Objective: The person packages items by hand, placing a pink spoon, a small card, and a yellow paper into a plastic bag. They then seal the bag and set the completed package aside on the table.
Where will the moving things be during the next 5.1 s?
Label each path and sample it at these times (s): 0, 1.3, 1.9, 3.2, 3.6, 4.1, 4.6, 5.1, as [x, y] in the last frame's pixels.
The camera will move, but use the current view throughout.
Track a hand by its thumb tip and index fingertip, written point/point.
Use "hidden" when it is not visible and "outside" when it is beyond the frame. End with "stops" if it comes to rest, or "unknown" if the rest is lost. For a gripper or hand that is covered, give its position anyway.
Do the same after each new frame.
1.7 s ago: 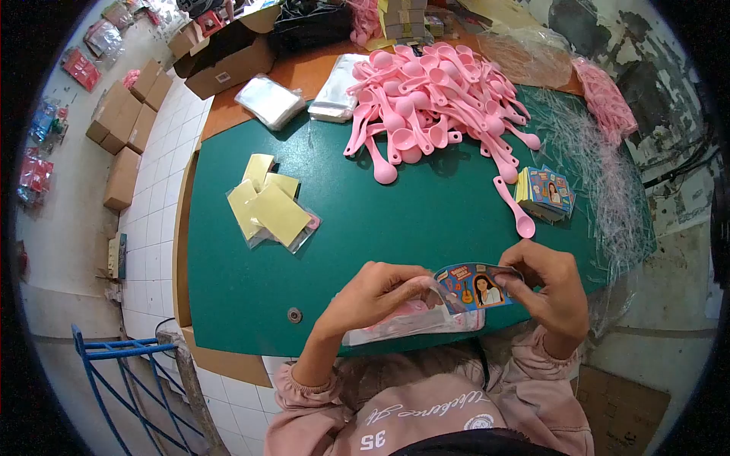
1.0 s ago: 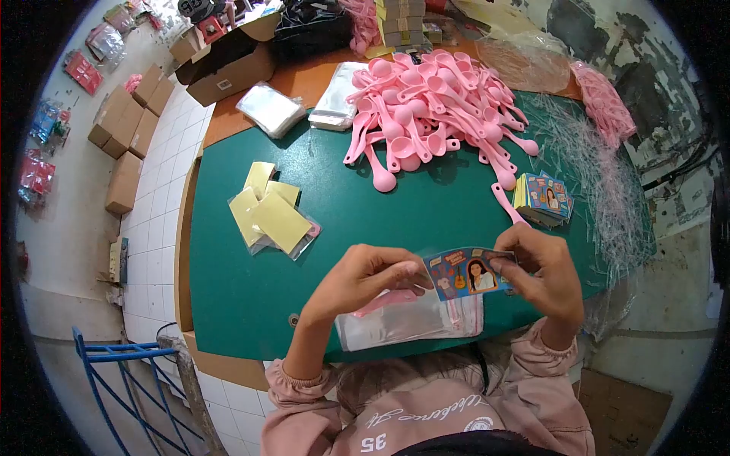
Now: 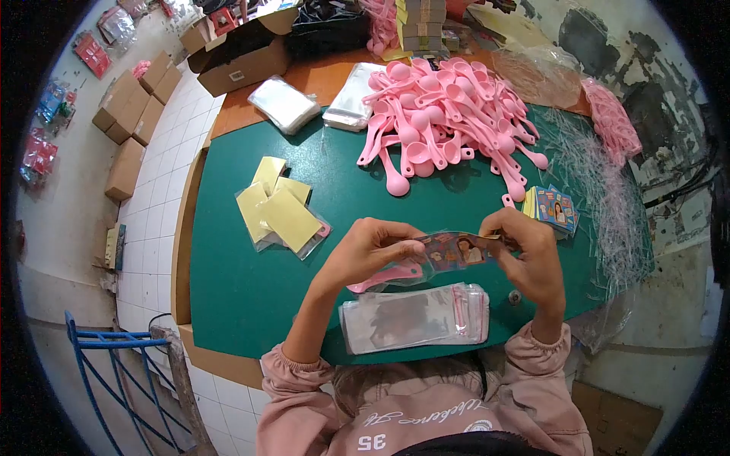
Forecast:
picture card with yellow back: [460, 250] [426, 240] [416, 260] [417, 228] [422, 240] [418, 248] [415, 246] [290, 178]
clear plastic bag: [413, 264] [434, 252] [419, 270] [419, 239] [423, 247] [419, 251] [415, 248] [293, 180]
pink plastic spoon: [386, 276] [455, 259] [439, 292] [433, 263] [439, 275] [439, 283] [437, 280] [314, 196]
left hand: [419, 246]/[423, 244] [426, 292]/[409, 255] [414, 330]/[399, 293] [410, 297]/[422, 290] [411, 304]/[408, 283] [414, 297]/[406, 295] [406, 285]/[397, 274] [292, 218]/[271, 188]
right hand: [492, 246]/[487, 231] [452, 277]/[455, 255] [433, 343]/[433, 329] [439, 287]/[441, 263] [447, 290]/[452, 276] [441, 277]/[448, 276] [441, 270]/[443, 256] [506, 222]/[509, 201]

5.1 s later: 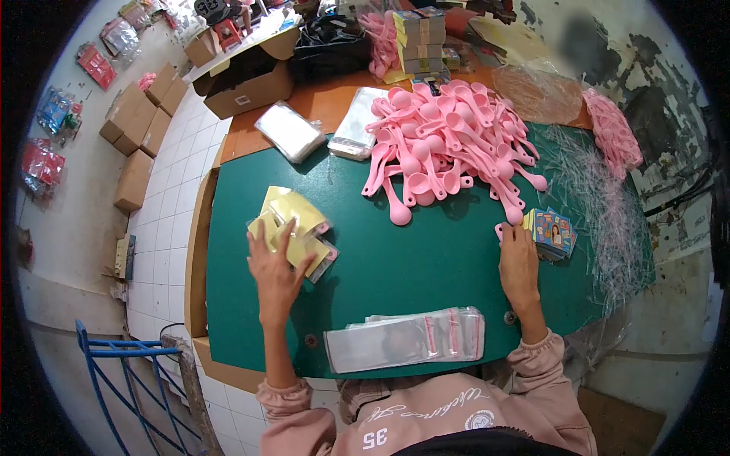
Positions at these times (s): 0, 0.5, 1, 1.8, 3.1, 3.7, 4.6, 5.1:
picture card with yellow back: [299, 212] [256, 192] hidden hidden hidden hidden hidden hidden
clear plastic bag: [301, 213] [259, 193] hidden hidden hidden hidden hidden hidden
pink plastic spoon: [322, 228] [276, 200] hidden hidden hidden hidden hidden hidden
pile of yellow spoon packets: [294, 239] [248, 219] hidden hidden hidden hidden hidden hidden
pink plastic spoon: [501, 233] [501, 233] [495, 235] [499, 293] [428, 332] [406, 328] [426, 339] [419, 356]
clear plastic bag: hidden hidden hidden [405, 336] [429, 314] [426, 291] [442, 313] [442, 327]
picture card with yellow back: hidden hidden hidden hidden [554, 242] [565, 234] [462, 313] [451, 325]
left hand: [302, 249]/[281, 221] [278, 227]/[259, 205] [193, 214]/[173, 208] [408, 331]/[405, 316] [437, 297]/[446, 306] [427, 275]/[439, 283] [445, 303]/[454, 276] [435, 329]/[444, 275]
right hand: [503, 247]/[506, 226] [503, 245]/[505, 225] [506, 243]/[509, 223] [518, 281]/[521, 271] [468, 315]/[463, 288] [578, 231]/[588, 224] [477, 311]/[488, 294] [466, 315]/[470, 301]

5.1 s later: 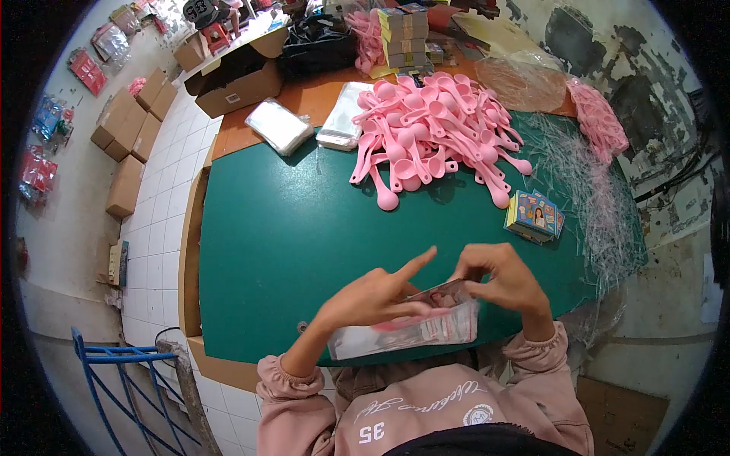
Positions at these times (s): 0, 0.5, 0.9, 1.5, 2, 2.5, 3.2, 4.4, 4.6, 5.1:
pink plastic spoon: [408, 319] [425, 296] [424, 245] [417, 261] [415, 266] [418, 269] [430, 281] [197, 258] hidden hidden
clear plastic bag: [433, 304] [441, 282] [433, 246] [402, 245] [402, 251] [405, 251] [410, 257] [191, 255] hidden hidden
picture card with yellow back: [440, 295] [427, 278] [422, 235] [396, 231] [394, 235] [399, 238] [407, 247] [186, 253] hidden hidden
pink plastic spoon: hidden hidden hidden hidden hidden hidden [492, 183] [492, 183] [489, 195] [479, 229]
left hand: [426, 306]/[432, 253] [387, 306]/[396, 267] [385, 278]/[373, 242] [389, 295]/[380, 265] [390, 280]/[388, 254] [396, 284]/[409, 278] [406, 301]/[403, 296] [185, 261]/[176, 254] [183, 248]/[172, 244] [411, 305]/[409, 290]
right hand: [457, 291]/[460, 277] [455, 274]/[455, 265] [446, 250]/[452, 234] [410, 305]/[410, 292] [425, 324]/[430, 309] [501, 226]/[504, 189] [438, 288]/[441, 282] [473, 227]/[474, 214] [470, 177]/[475, 164] [494, 218]/[494, 201]

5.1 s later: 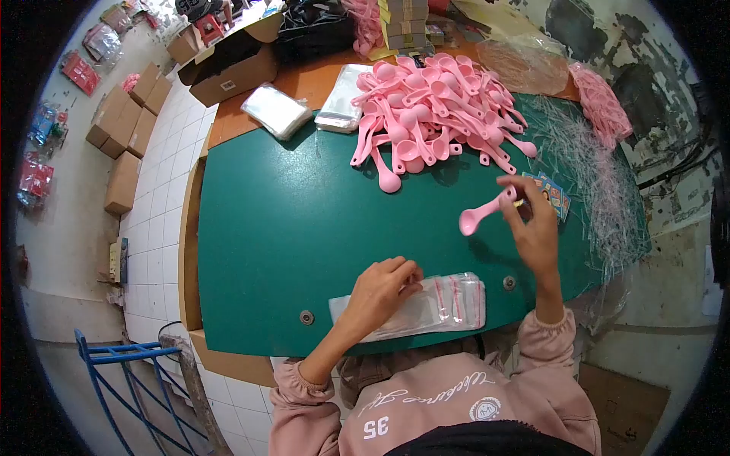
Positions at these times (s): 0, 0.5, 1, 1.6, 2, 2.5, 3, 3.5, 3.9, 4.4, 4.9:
pink plastic spoon: [487, 211] [461, 250] [439, 281] [408, 267] [395, 257] [398, 265] [400, 269] [416, 229] [415, 220] [414, 224] [408, 224]
clear plastic bag: [390, 310] [412, 293] [420, 305] [417, 251] [413, 228] [410, 250] [423, 252] [423, 214] [423, 208] [401, 209] [396, 204]
picture card with yellow back: hidden hidden hidden [551, 194] [545, 196] [468, 228] [461, 231] [419, 207] [412, 200] [393, 192] [388, 190]
left hand: [417, 291]/[415, 275] [413, 261]/[410, 249] [431, 266]/[435, 258] [421, 220]/[432, 236] [406, 205]/[418, 214] [418, 221]/[424, 232] [426, 230]/[425, 237] [386, 243]/[392, 205] [376, 222]/[378, 208] [385, 232]/[365, 197] [391, 248]/[371, 207]
right hand: [503, 199]/[502, 182] [491, 246]/[494, 229] [460, 262]/[462, 238] [478, 260]/[452, 236] [562, 192]/[571, 182] [487, 214]/[487, 207] [480, 222]/[485, 210] [436, 211]/[434, 198] [436, 214]/[440, 213] [416, 249]/[401, 218] [410, 274]/[408, 256]

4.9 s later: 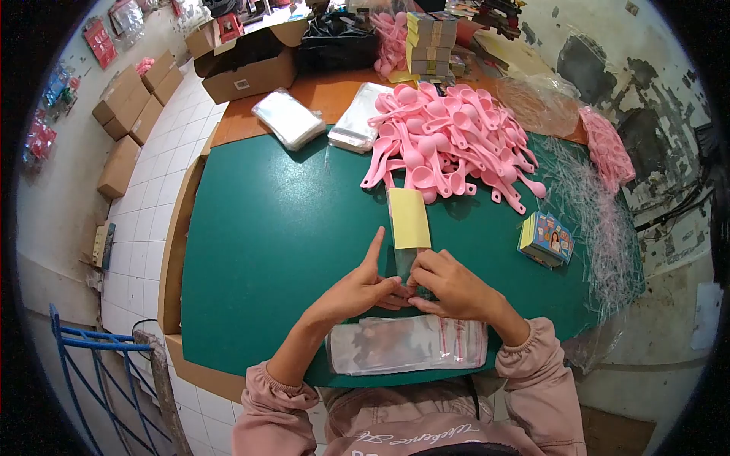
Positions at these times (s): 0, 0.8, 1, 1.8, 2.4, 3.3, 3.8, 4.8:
pink plastic spoon: [423, 256] [412, 255] [418, 256] [421, 250] [421, 245] [268, 237] [239, 228] [239, 228]
clear plastic bag: [409, 234] [405, 235] [409, 234] [406, 221] [402, 216] [254, 217] [222, 221] [222, 221]
picture card with yellow back: [408, 218] [407, 217] [408, 218] [405, 213] [402, 209] [250, 212] [217, 217] [217, 217]
pink plastic spoon: hidden hidden hidden hidden hidden hidden [492, 192] [465, 262]
clear plastic bag: hidden hidden hidden hidden hidden [392, 344] [397, 338] [414, 285]
left hand: [399, 279]/[380, 234] [395, 263]/[389, 231] [400, 258]/[408, 254] [392, 263]/[387, 255] [391, 251]/[377, 250] [244, 245]/[229, 220] [424, 314]/[425, 299] [407, 263]/[404, 248]
right hand: [415, 308]/[416, 289] [559, 195]/[563, 193] [532, 217]/[541, 187] [425, 255]/[428, 252] [424, 241]/[432, 240] [497, 221]/[489, 204] [482, 202]/[484, 190] [489, 250]/[491, 238]

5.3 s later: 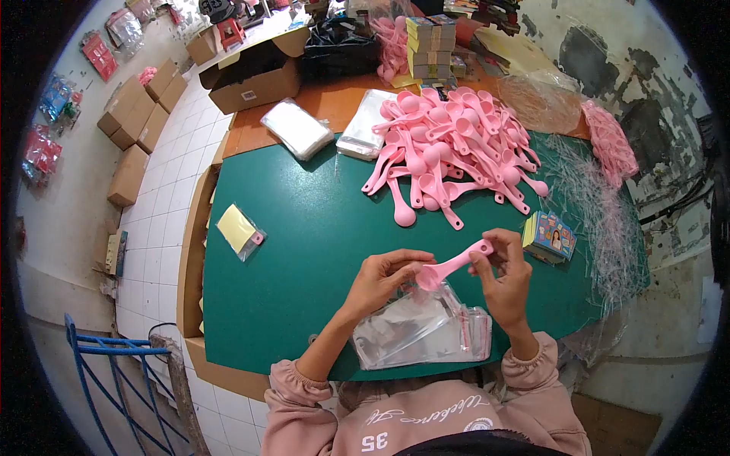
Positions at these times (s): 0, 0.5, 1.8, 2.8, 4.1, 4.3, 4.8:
pink plastic spoon: [453, 264] [443, 259] [445, 256] [448, 253] [409, 302] [404, 282] [395, 293]
clear plastic bag: [413, 291] [408, 290] [395, 283] [407, 269] [413, 297] [405, 273] [406, 273]
left hand: [419, 266]/[427, 255] [417, 261]/[429, 255] [410, 271]/[414, 257] [419, 278]/[417, 250] [423, 266]/[437, 270] [395, 242]/[418, 240] [406, 253]/[428, 256]
right hand: [475, 252]/[487, 235] [464, 241]/[475, 225] [468, 240]/[478, 225] [474, 234]/[486, 222] [456, 307]/[429, 274] [552, 221]/[555, 210] [581, 231]/[591, 226]

